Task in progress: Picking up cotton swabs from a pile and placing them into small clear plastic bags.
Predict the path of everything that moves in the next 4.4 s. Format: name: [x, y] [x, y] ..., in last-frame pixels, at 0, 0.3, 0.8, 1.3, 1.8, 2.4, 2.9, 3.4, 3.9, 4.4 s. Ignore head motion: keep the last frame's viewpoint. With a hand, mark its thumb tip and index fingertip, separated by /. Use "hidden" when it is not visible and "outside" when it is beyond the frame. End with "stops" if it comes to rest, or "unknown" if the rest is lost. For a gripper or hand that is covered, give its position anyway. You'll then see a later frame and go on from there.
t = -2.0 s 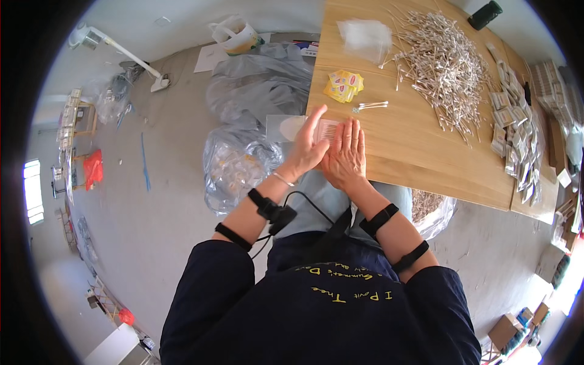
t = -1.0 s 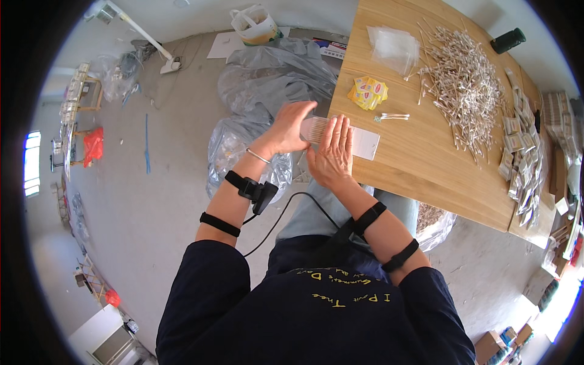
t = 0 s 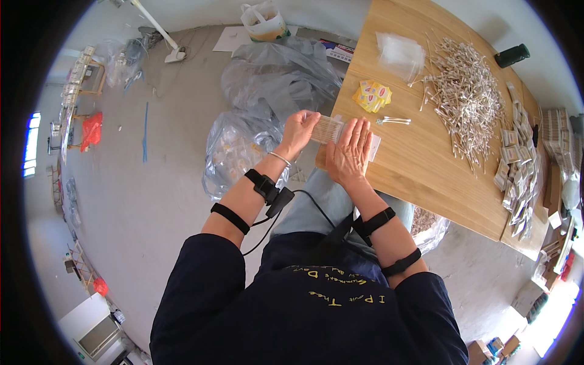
yellow paper label: hidden hidden hidden [373, 94] [369, 115] [336, 129] [325, 126] [332, 129] stops
bunch of cotton swabs: [396, 120] [396, 120] [396, 120] [396, 120] [396, 120] [396, 120] [396, 120] [407, 141] [413, 147] [408, 148]
left hand: [319, 115]/[319, 118] [320, 115]/[320, 120] [319, 116]/[318, 122] [319, 116]/[318, 123] [319, 116]/[319, 121] [321, 116]/[320, 120] [320, 117]/[321, 121] [323, 100]/[319, 88] [421, 100]/[415, 87] [403, 121]/[407, 119]
right hand: [329, 144]/[355, 120] [316, 148]/[347, 124] [324, 142]/[349, 118] [375, 98]/[384, 93] [375, 113]/[375, 113] [343, 129]/[343, 129] [332, 126]/[334, 124] [404, 141]/[406, 137] [408, 149]/[411, 149] [405, 149]/[407, 148]

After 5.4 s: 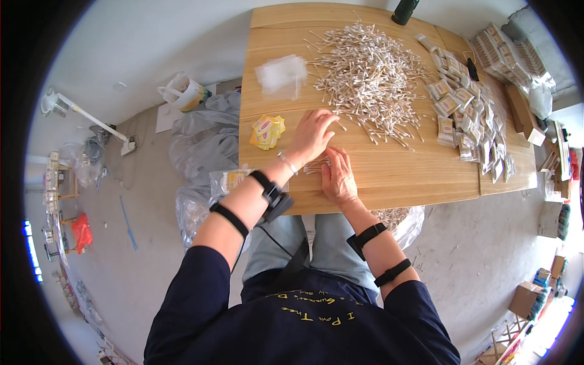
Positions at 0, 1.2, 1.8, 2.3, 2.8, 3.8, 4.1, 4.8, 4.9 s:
left hand: [329, 132]/[335, 115] [315, 148]/[314, 142] [319, 153]/[318, 148] [324, 169]/[320, 156] [319, 161]/[315, 152] [318, 169]/[314, 145] [318, 168]/[314, 149] [320, 170]/[318, 153] [321, 171]/[319, 154]
right hand: [326, 166]/[326, 151] [359, 146]/[359, 142] [359, 144]/[360, 139] [352, 137]/[352, 134] [345, 148]/[341, 143] [329, 152]/[327, 137] [338, 144]/[335, 127] [343, 145]/[340, 138] [345, 139]/[344, 135]

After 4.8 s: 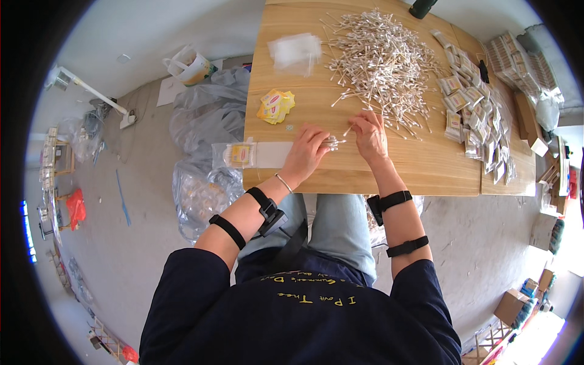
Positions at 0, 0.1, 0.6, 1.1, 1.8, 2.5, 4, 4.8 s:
left hand: [328, 150]/[328, 132] [329, 151]/[329, 134] [334, 103]/[332, 99] [319, 128]/[320, 117] [321, 160]/[321, 135] [335, 162]/[327, 130] [336, 163]/[327, 127] [287, 130]/[292, 116]
right hand: [353, 128]/[351, 121] [355, 122]/[355, 118] [339, 132]/[334, 125] [350, 120]/[349, 108] [347, 134]/[348, 120] [349, 139]/[354, 125] [354, 137]/[351, 126] [320, 145]/[333, 121]

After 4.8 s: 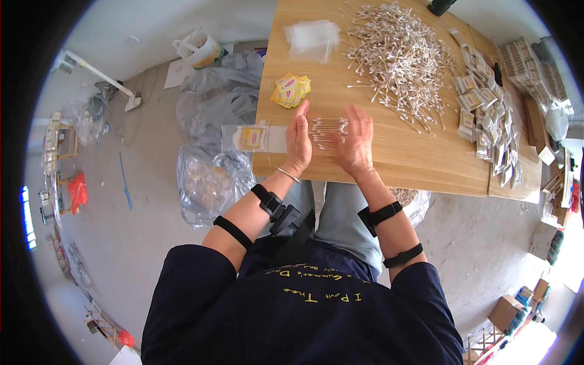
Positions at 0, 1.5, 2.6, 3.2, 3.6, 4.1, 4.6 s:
left hand: [301, 115]/[306, 101] [337, 113]/[341, 107] [337, 105]/[338, 99] [326, 95]/[328, 90] [332, 132]/[329, 128] [337, 125]/[334, 123] [333, 139]/[329, 136]
right hand: [333, 132]/[347, 110] [345, 135]/[347, 119] [354, 125]/[351, 112] [345, 120]/[343, 112] [344, 131]/[346, 127] [354, 131]/[357, 130] [350, 136]/[352, 133]

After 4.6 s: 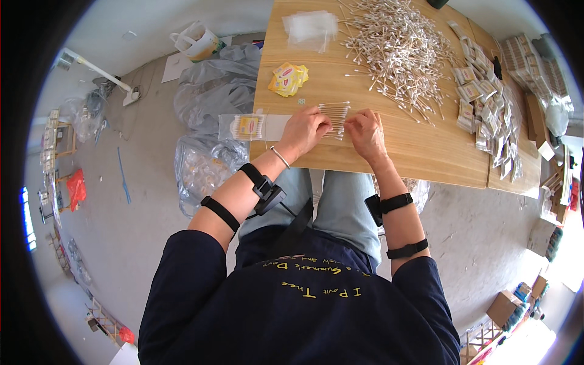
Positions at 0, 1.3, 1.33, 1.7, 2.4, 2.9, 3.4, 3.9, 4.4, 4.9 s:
single cotton swab: hidden hidden hidden hidden hidden hidden [319, 93] [406, 177] hidden hidden
left hand: [331, 128]/[326, 124] [321, 114]/[317, 110] [319, 116]/[314, 112] [323, 142]/[321, 138] [335, 130]/[338, 126] [341, 132]/[339, 127] [324, 104]/[325, 107] [403, 188]/[401, 186] [323, 134]/[326, 122] [338, 130]/[337, 103]
right hand: [347, 125]/[349, 122] [334, 115]/[329, 115] [336, 117]/[332, 116] [341, 127]/[341, 124] [351, 123]/[350, 117] [351, 121]/[351, 117] [354, 119]/[353, 116] [432, 143]/[428, 134] [360, 123]/[356, 117] [356, 131]/[354, 123]

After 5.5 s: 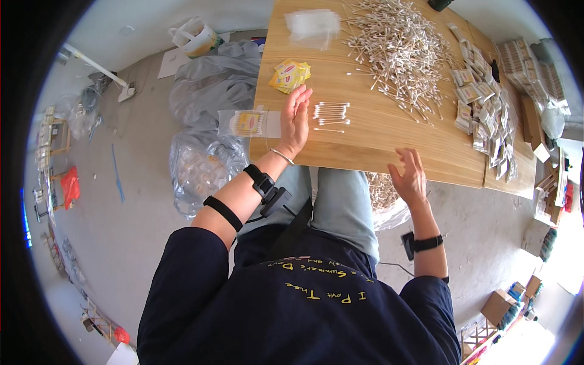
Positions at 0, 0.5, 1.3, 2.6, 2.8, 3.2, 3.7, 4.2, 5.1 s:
bunch of cotton swabs: [331, 114] [332, 116] [334, 111] [330, 113] [330, 113] [330, 113] [329, 114] [330, 116] [319, 116]
right hand: [393, 164]/[396, 157] [338, 134]/[339, 127] [337, 133]/[335, 128] [348, 104]/[353, 88] [357, 103]/[361, 91] [355, 112]/[365, 96] [322, 140]/[331, 106] [348, 107]/[355, 92] [326, 110]/[326, 98]

